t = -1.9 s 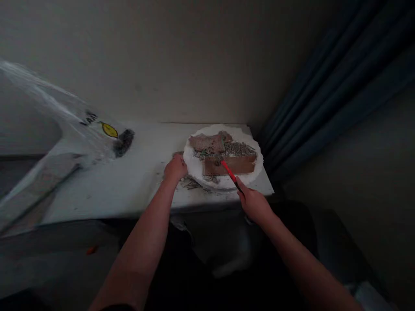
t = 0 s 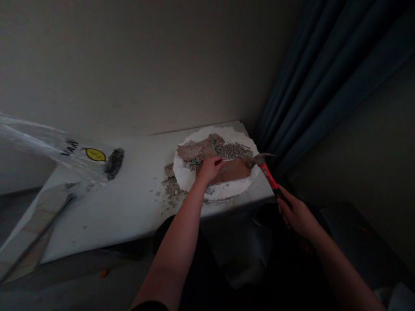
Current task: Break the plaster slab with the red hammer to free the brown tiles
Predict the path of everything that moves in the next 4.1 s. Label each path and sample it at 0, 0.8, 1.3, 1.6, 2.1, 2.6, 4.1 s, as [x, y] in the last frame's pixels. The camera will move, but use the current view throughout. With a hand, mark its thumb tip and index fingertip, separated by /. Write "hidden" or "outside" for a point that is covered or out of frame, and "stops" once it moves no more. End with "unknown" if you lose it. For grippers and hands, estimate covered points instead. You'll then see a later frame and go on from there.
red and black claw hammer: [271, 180] [271, 179] [271, 179] [254, 173] [245, 168] [244, 171] [240, 175]
left hand: [225, 162]/[225, 163] [223, 163]/[222, 169] [223, 164]/[222, 169] [223, 165]/[223, 168] [224, 165]/[223, 169] [224, 166]/[222, 170] [215, 171]/[218, 160]
right hand: [277, 201]/[276, 186] [278, 200]/[277, 185] [278, 199]/[277, 185] [266, 195]/[260, 176] [257, 192]/[251, 172] [257, 194]/[251, 174] [252, 196]/[246, 176]

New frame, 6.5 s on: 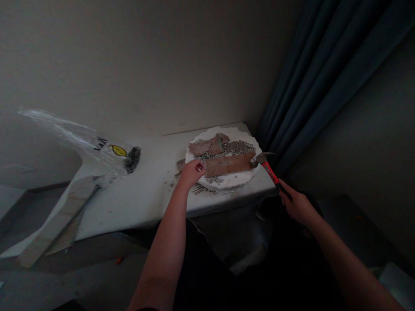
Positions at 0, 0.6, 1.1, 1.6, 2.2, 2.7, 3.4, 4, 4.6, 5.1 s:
red and black claw hammer: [273, 176] [268, 174] [239, 166] [257, 162] [261, 165] [261, 165] [261, 165] [248, 154] [247, 155] [244, 163]
left hand: [202, 171]/[203, 169] [214, 158]/[213, 157] [213, 154]/[212, 154] [219, 154]/[219, 154] [230, 158]/[229, 160] stops
right hand: [280, 193]/[279, 181] [276, 191]/[273, 178] [248, 182]/[243, 169] [263, 177]/[260, 164] [267, 179]/[265, 167] [267, 178]/[265, 167] [267, 178]/[265, 166] [256, 174]/[253, 158] [256, 177]/[252, 161] [255, 180]/[250, 164]

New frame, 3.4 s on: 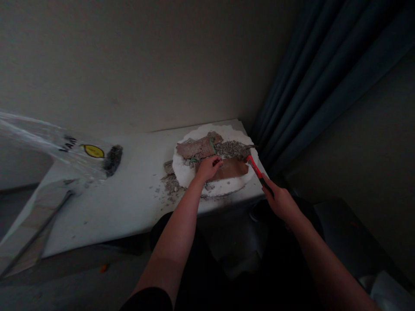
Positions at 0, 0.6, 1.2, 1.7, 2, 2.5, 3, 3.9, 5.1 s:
red and black claw hammer: [257, 172] [243, 162] [242, 163] [239, 171] [237, 173] [237, 169] [233, 180] [223, 182] [237, 180]
left hand: [222, 162]/[222, 165] [222, 164]/[222, 165] [221, 164]/[222, 165] [221, 164]/[222, 166] [221, 165]/[222, 166] [206, 161]/[208, 154] [182, 167]/[186, 160] [181, 200]/[181, 199] [176, 187]/[177, 187]
right hand: [263, 188]/[261, 174] [252, 186]/[248, 167] [252, 189]/[248, 169] [250, 192]/[245, 173] [249, 194]/[244, 175] [247, 194]/[242, 174] [243, 200]/[240, 180] [230, 202]/[228, 182] [246, 200]/[243, 183]

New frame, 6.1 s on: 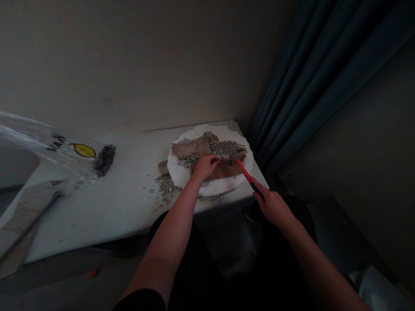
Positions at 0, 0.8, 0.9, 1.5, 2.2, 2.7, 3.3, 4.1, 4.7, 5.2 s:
red and black claw hammer: [246, 175] [242, 165] [238, 168] [237, 170] [235, 172] [237, 165] [237, 168] [238, 171] [238, 176] [219, 176]
left hand: [220, 162]/[220, 163] [220, 163]/[221, 164] [220, 163]/[220, 165] [219, 163]/[220, 165] [219, 164]/[219, 165] [220, 164]/[219, 166] [220, 165]/[220, 166] [208, 163]/[214, 154] [194, 170]/[200, 163] [196, 181]/[200, 177]
right hand: [255, 193]/[251, 178] [250, 189]/[247, 170] [248, 190]/[244, 171] [247, 190]/[242, 170] [244, 193]/[238, 176] [244, 191]/[240, 173] [244, 193]/[241, 175] [245, 195]/[241, 177] [243, 199]/[242, 182] [225, 201]/[221, 183]

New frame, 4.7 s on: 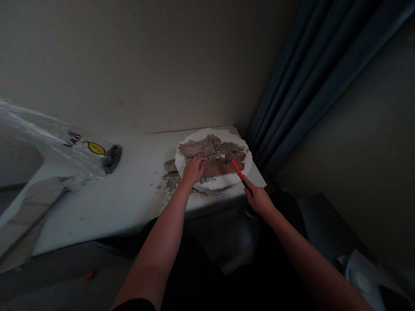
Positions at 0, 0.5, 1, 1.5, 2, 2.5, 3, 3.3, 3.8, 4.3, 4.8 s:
red and black claw hammer: [239, 173] [223, 172] [227, 171] [250, 146] [240, 148] [242, 153] stops
left hand: [201, 166]/[207, 160] [203, 176]/[206, 173] [204, 174]/[207, 170] [206, 172]/[205, 166] [235, 200]/[239, 188] [238, 229]/[229, 215] [244, 231]/[232, 217] [244, 230]/[232, 215] [236, 224]/[230, 212] unknown
right hand: [246, 189]/[244, 175] [231, 190]/[227, 176] [232, 189]/[230, 176] [255, 161]/[256, 151] [247, 157]/[248, 152] [257, 175]/[259, 164] [260, 206]/[261, 201] [259, 206]/[259, 202] [229, 164]/[227, 164] [225, 164]/[223, 165] [225, 164]/[223, 165]

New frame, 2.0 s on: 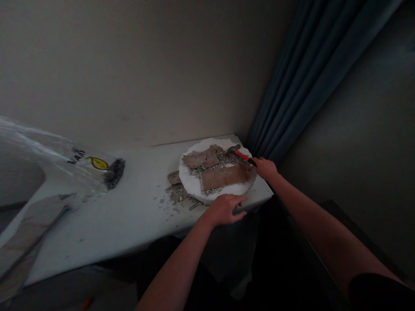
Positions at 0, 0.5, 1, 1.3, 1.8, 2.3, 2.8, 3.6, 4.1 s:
left hand: [244, 213]/[247, 200] [249, 244]/[238, 228] [256, 248]/[241, 230] [255, 246]/[240, 228] [246, 239]/[238, 225] unknown
right hand: [251, 166]/[252, 161] [264, 185]/[265, 173] [268, 216]/[269, 211] [267, 216]/[267, 212] [235, 174]/[232, 174] [230, 173]/[228, 175] stops

